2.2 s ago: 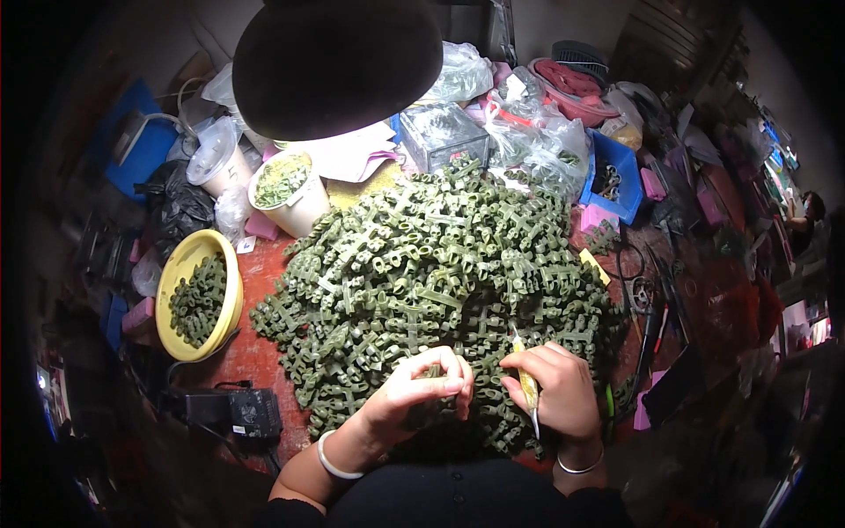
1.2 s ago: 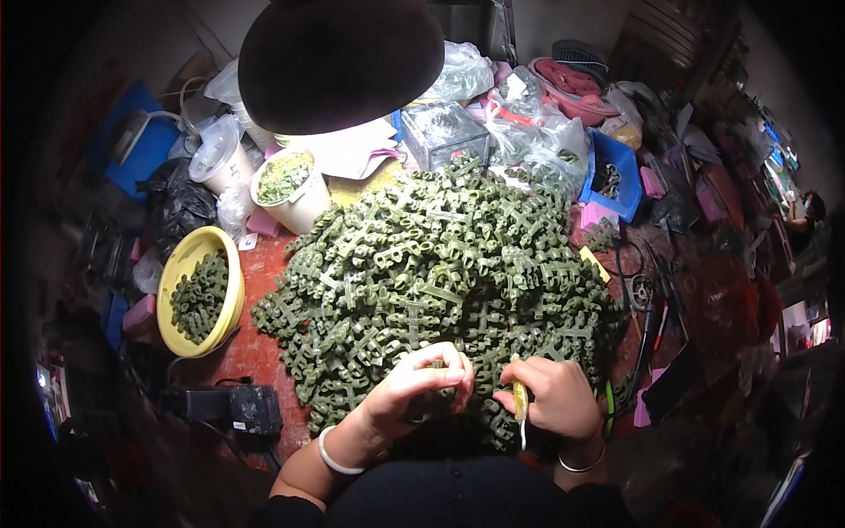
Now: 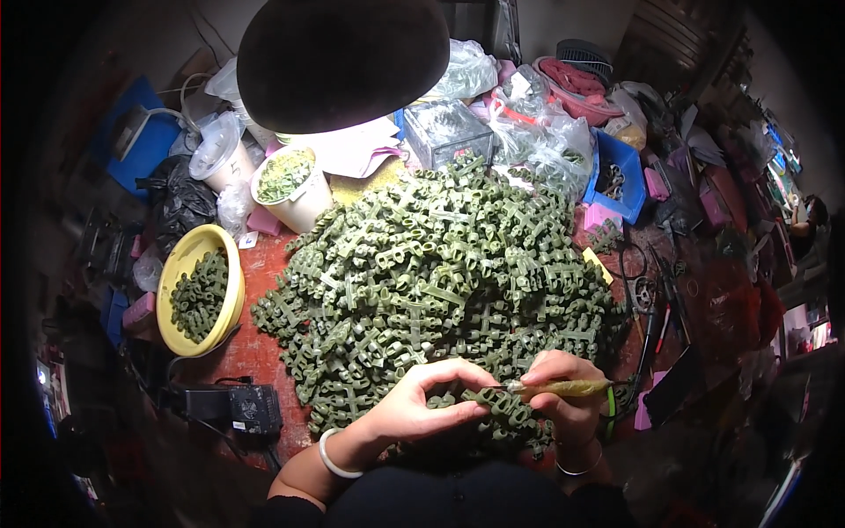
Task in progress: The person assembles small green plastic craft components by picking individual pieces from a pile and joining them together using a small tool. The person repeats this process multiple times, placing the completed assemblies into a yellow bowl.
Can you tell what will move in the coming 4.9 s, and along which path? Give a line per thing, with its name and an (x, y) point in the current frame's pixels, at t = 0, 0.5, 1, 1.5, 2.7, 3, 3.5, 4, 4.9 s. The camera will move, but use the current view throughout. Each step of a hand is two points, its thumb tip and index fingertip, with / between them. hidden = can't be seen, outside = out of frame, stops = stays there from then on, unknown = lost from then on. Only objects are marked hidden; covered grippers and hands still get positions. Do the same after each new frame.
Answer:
yellow-handled craft knife: (560, 388) (555, 393) (571, 379) (561, 377) (549, 409) (544, 417) (569, 385) (572, 375) (585, 382)
green plastic sprue with tube pieces: (483, 401) (481, 397) (476, 387) (474, 386) (477, 382) (477, 383) (479, 385) (476, 390) (472, 382)
left hand: (481, 412)/(494, 388) (482, 410)/(495, 381) (476, 398)/(488, 366) (473, 393)/(483, 365) (466, 389)/(480, 362) (463, 388)/(478, 361) (471, 394)/(486, 369) (471, 401)/(490, 375) (474, 393)/(487, 364)
right hand: (538, 408)/(527, 381) (512, 411)/(518, 387) (536, 389)/(536, 369) (525, 394)/(524, 375) (508, 400)/(515, 389) (505, 403)/(512, 395) (525, 394)/(536, 379) (546, 393)/(543, 380) (544, 392)/(545, 376)

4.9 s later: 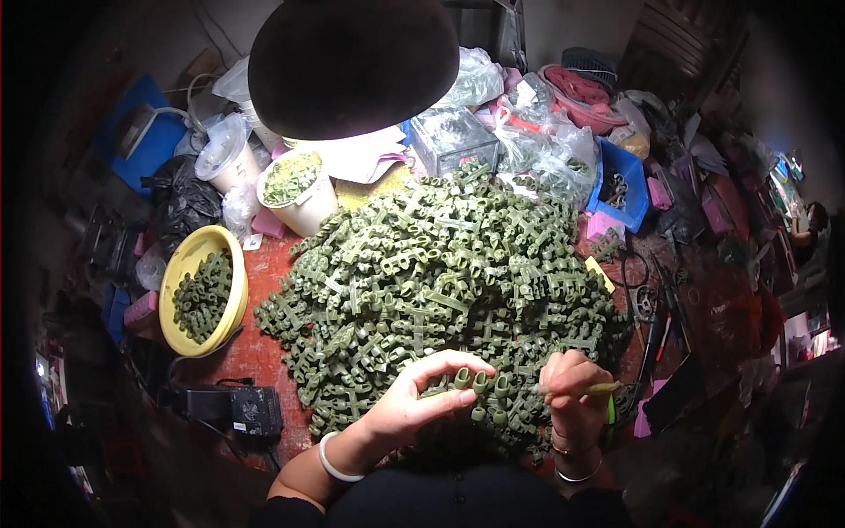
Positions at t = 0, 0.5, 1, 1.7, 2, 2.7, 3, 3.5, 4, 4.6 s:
yellow-handled craft knife: (586, 389) (578, 377) (554, 411) (558, 400) (571, 385) (542, 382) (544, 387) (542, 393) (534, 394) (533, 414)
green plastic sprue with tube pieces: (474, 388) (471, 390) (478, 389) (481, 389) (483, 395) (476, 404) stops
left hand: (476, 399)/(489, 371) (471, 402)/(489, 380) (473, 396)/(489, 376) (472, 399)/(482, 377) (477, 410)/(481, 377) (478, 426)/(490, 376) (478, 422)/(487, 361) (478, 425)/(490, 366) (480, 425)/(489, 366) (488, 411)/(480, 388)
right hand: (545, 399)/(547, 383) (539, 382)/(542, 371) (536, 415)/(532, 393) (520, 401)/(526, 378) (542, 393)/(537, 371) (514, 390)/(507, 374) (522, 399)/(508, 383) (520, 405)/(510, 389) (512, 405)/(510, 385) (499, 420)/(503, 393)

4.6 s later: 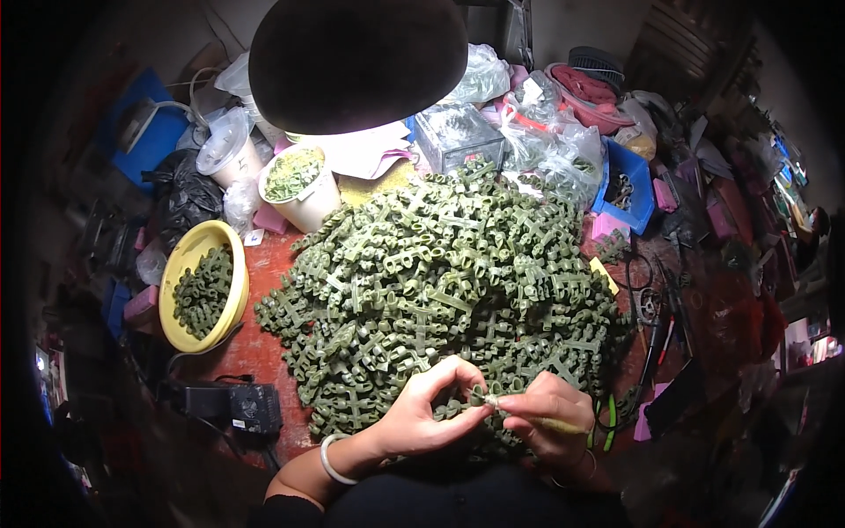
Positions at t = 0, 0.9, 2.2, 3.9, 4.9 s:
yellow-handled craft knife: (535, 417) (554, 405) (540, 409) (521, 421) (544, 413)
green plastic sprue with tube pieces: (477, 401) (483, 388) (477, 384) (462, 378) (458, 378)
left hand: (489, 413)/(482, 389) (479, 402)/(475, 382) (482, 401)/(486, 344) (474, 392)/(467, 332) (466, 391)/(466, 334)
right hand: (501, 422)/(506, 395) (519, 405)/(527, 384) (515, 415)/(517, 390) (498, 415)/(500, 401) (515, 418)/(527, 396)

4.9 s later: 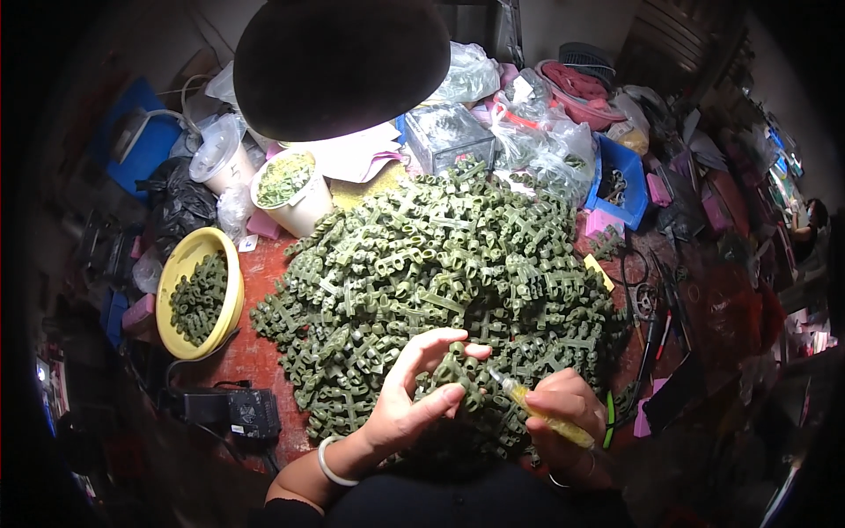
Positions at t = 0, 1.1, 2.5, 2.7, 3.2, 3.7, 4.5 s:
yellow-handled craft knife: (544, 412) (516, 399) (539, 411) (526, 408) (523, 415) (532, 416) (535, 417)
green plastic sprue with tube pieces: (457, 378) (440, 365) (450, 365) stops
left hand: (465, 391)/(464, 333) (415, 384)/(423, 311) (450, 376)/(451, 318) (460, 390)/(453, 322) (454, 380)/(450, 318) (451, 380)/(449, 317) (461, 391)/(454, 325)
right hand: (515, 417)/(526, 395) (492, 409)/(500, 395) (506, 412)/(519, 391) (500, 415)/(508, 393) (494, 418)/(501, 398) (500, 422)/(511, 395) (506, 419)/(514, 396)

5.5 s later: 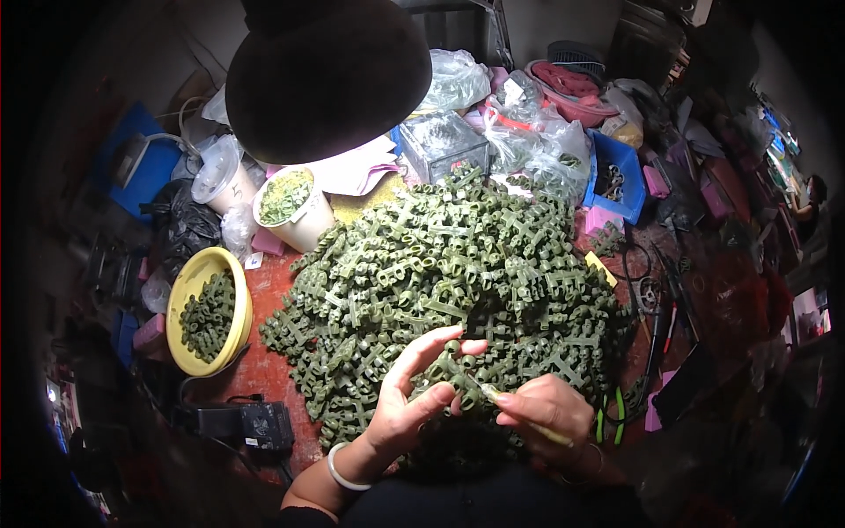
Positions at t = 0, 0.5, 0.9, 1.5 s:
yellow-handled craft knife: (526, 417) (575, 414) (549, 391) (544, 398)
left hand: (453, 390)/(455, 326) (438, 385)/(450, 327) (443, 385)/(442, 319) (432, 390)/(429, 324)
right hand: (496, 420)/(502, 399) (533, 415)/(544, 397) (518, 395)/(525, 372) (518, 397)/(521, 376)

